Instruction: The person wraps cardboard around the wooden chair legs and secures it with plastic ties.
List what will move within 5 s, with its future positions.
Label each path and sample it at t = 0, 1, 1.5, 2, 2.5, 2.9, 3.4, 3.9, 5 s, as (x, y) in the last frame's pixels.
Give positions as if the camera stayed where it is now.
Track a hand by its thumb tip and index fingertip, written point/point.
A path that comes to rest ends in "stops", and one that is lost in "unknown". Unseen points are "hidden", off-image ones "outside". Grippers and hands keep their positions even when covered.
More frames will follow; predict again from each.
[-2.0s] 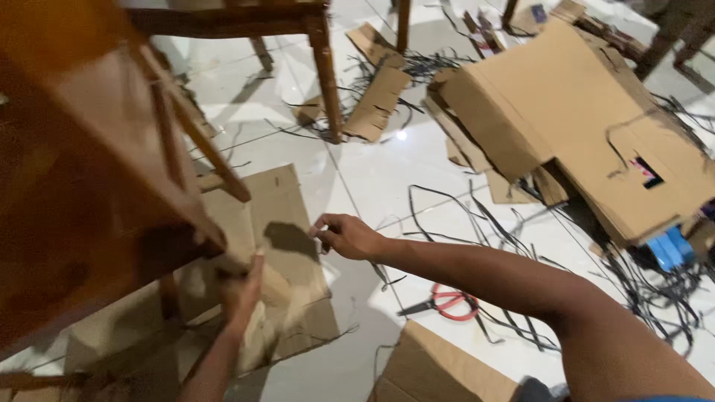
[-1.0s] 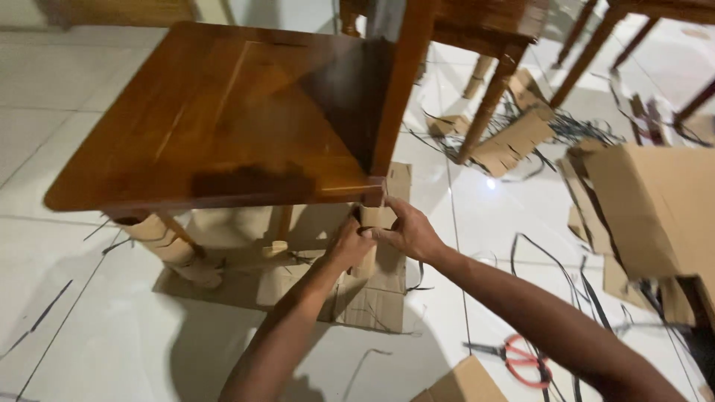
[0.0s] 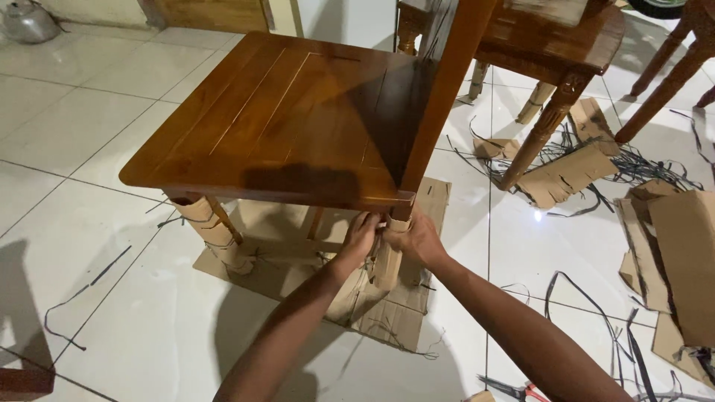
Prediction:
cardboard leg sleeve: (390, 255) (389, 253) (392, 250) (394, 241) (393, 237) (394, 237) (395, 232) (399, 231) (400, 243)
black plastic tie: (391, 229) (387, 239) (403, 247) (403, 248) (400, 244) (398, 244) (399, 241) (398, 239) (415, 245)
left hand: (367, 216)/(373, 213) (374, 235)/(375, 240) (382, 239)/(382, 240) (405, 253)/(403, 252) (406, 260)/(408, 254) (399, 262)/(406, 254) (398, 265)/(406, 255) (398, 273)/(405, 257) (399, 258)/(403, 256)
right hand: (380, 237)/(394, 221) (379, 241)/(394, 222) (419, 255)/(409, 251) (413, 258)/(406, 250) (407, 256)/(399, 246) (396, 256)/(389, 246) (395, 253)/(394, 249) (401, 252)/(398, 251) (430, 255)/(422, 232)

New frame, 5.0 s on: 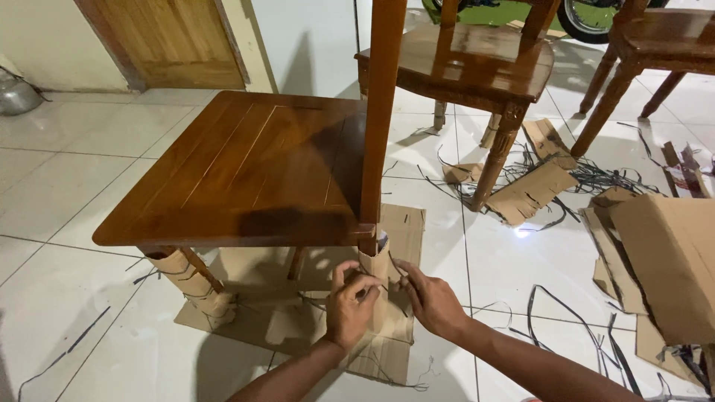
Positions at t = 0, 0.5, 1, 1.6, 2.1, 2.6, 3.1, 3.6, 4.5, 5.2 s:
cardboard leg sleeve: (375, 274) (377, 266) (378, 254) (376, 253) (373, 243) (372, 246) (365, 269) stops
black plastic tie: (389, 275) (384, 269) (396, 265) (390, 258) (389, 260) (404, 268) (405, 270) (398, 265) (390, 265) (381, 269)
left hand: (376, 289)/(379, 287) (381, 286)/(381, 288) (398, 284)/(403, 283) (405, 295)/(408, 295) (398, 275)/(398, 275) (397, 268)/(400, 266) (393, 275)/(404, 267) (395, 267)/(396, 265) (387, 270)/(390, 258) (376, 268)/(377, 264)
right hand: (404, 283)/(395, 261) (397, 267)/(380, 251) (402, 263)/(384, 250) (378, 262)/(378, 260) (392, 259)/(380, 256) (409, 281)/(413, 288) (417, 281)/(412, 279) (417, 275)/(407, 263) (395, 268)/(394, 268) (394, 266)/(391, 269)

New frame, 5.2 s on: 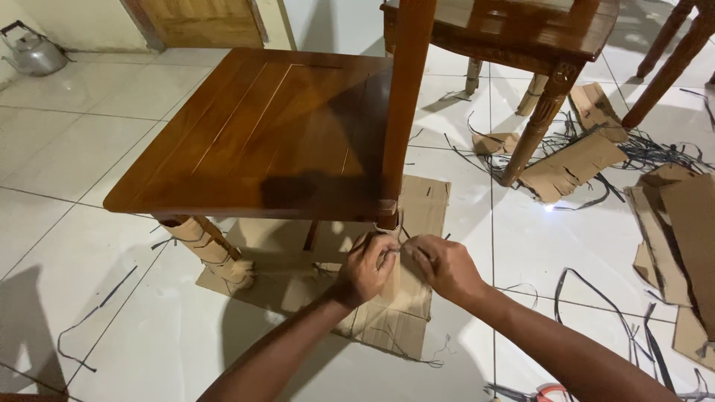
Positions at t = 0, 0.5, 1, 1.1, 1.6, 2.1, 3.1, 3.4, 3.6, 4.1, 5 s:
black plastic tie: (399, 250) (396, 259) (397, 253) (395, 253) (388, 243) (404, 238) (397, 227) (397, 224) (397, 234) (398, 241) (387, 248)
left hand: (393, 249)/(396, 244) (399, 259)/(398, 255) (393, 265)/(392, 263) (393, 266)/(390, 266) (364, 260)/(361, 266) (406, 266)/(397, 273) (405, 255)/(396, 259) (404, 252)/(395, 257) (400, 252)/(392, 257) (396, 247)/(390, 255) (388, 255)/(390, 264)
right hand: (413, 248)/(410, 251) (404, 261)/(402, 264) (406, 260)/(403, 263) (411, 265)/(415, 270) (424, 226)/(421, 223) (420, 221)/(415, 224) (399, 207)/(396, 214) (401, 211)/(398, 213) (408, 225)/(406, 227) (403, 245)/(402, 244) (402, 258)/(389, 249)

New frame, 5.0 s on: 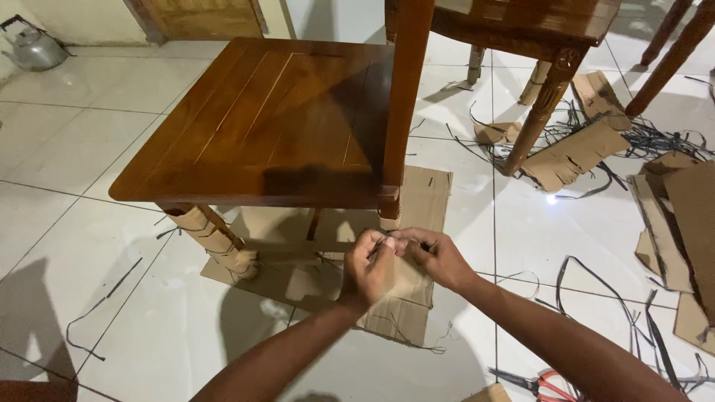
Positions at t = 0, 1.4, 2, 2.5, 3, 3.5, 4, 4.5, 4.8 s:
cardboard leg sleeve: (389, 227) (389, 227) (389, 227) (389, 227) (389, 227) (389, 227) (389, 227) (382, 240) (380, 236)
left hand: (391, 240)/(393, 248) (392, 233)/(393, 234) (389, 230)/(392, 231) (386, 238)/(388, 236) (380, 229)/(376, 230) (388, 232)/(384, 230) (383, 231)/(389, 229) (389, 256)/(375, 224) (411, 254)/(389, 221)
right hand: (404, 243)/(391, 234) (400, 237)/(398, 236) (401, 243)/(397, 236) (399, 244)/(392, 244) (414, 236)/(412, 238) (410, 241)/(404, 243) (413, 240)/(399, 232) (406, 252)/(407, 253) (404, 259)/(407, 249)

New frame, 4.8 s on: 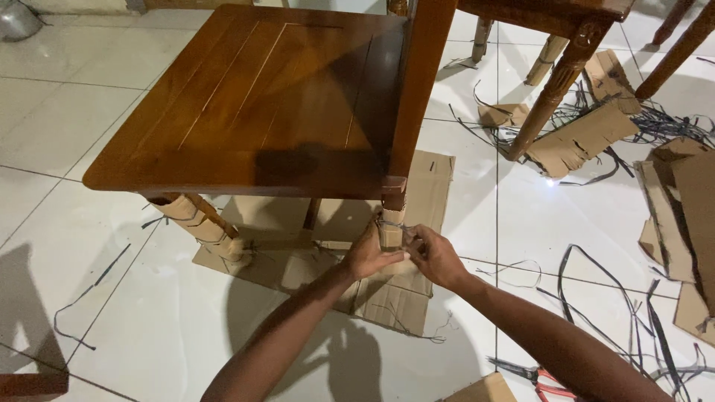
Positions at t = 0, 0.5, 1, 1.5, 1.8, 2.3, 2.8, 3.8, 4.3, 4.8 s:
black plastic tie: hidden hidden hidden hidden hidden hidden hidden (595, 313) (512, 284) (451, 285)
left hand: (415, 246)/(392, 210) (413, 247)/(388, 209) (407, 246)/(386, 241) (391, 253)/(366, 250) (388, 248)/(363, 236) (436, 337)/(435, 333) (556, 380)/(553, 371) (590, 346)/(590, 329) (516, 287)/(505, 285) (455, 285)/(450, 287)
right hand: (406, 250)/(410, 239) (394, 250)/(401, 244) (391, 258)/(401, 241) (433, 292)/(436, 282) (550, 292)/(561, 293) (686, 372)/(691, 377) outside (599, 302)/(592, 298) (532, 310)/(523, 305) (459, 304)/(456, 301)

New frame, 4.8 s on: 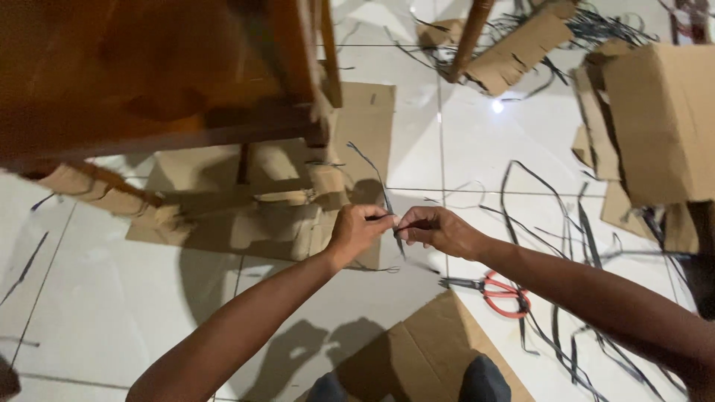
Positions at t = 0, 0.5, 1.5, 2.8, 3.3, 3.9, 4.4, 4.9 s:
black plastic tie: (392, 218) (371, 220) (373, 218) (377, 223) (379, 206) (331, 198) (373, 227) (374, 226)
thin black plastic strand: hidden hidden hidden hidden (406, 226) (445, 253) (395, 259) (395, 259)
left hand: (396, 217)/(392, 220) (371, 214)/(373, 222) (371, 220)/(366, 204) (375, 226)/(370, 206) (362, 202)/(360, 184) (337, 190)/(336, 181) (374, 232)/(371, 217) (348, 231)/(350, 233)
right hand: (401, 235)/(400, 232) (377, 236)/(378, 237) (379, 233)/(380, 232) (383, 228)/(383, 231) (424, 226)/(429, 228) (485, 249)/(488, 246) (380, 222)/(371, 208) (397, 220)/(400, 222)

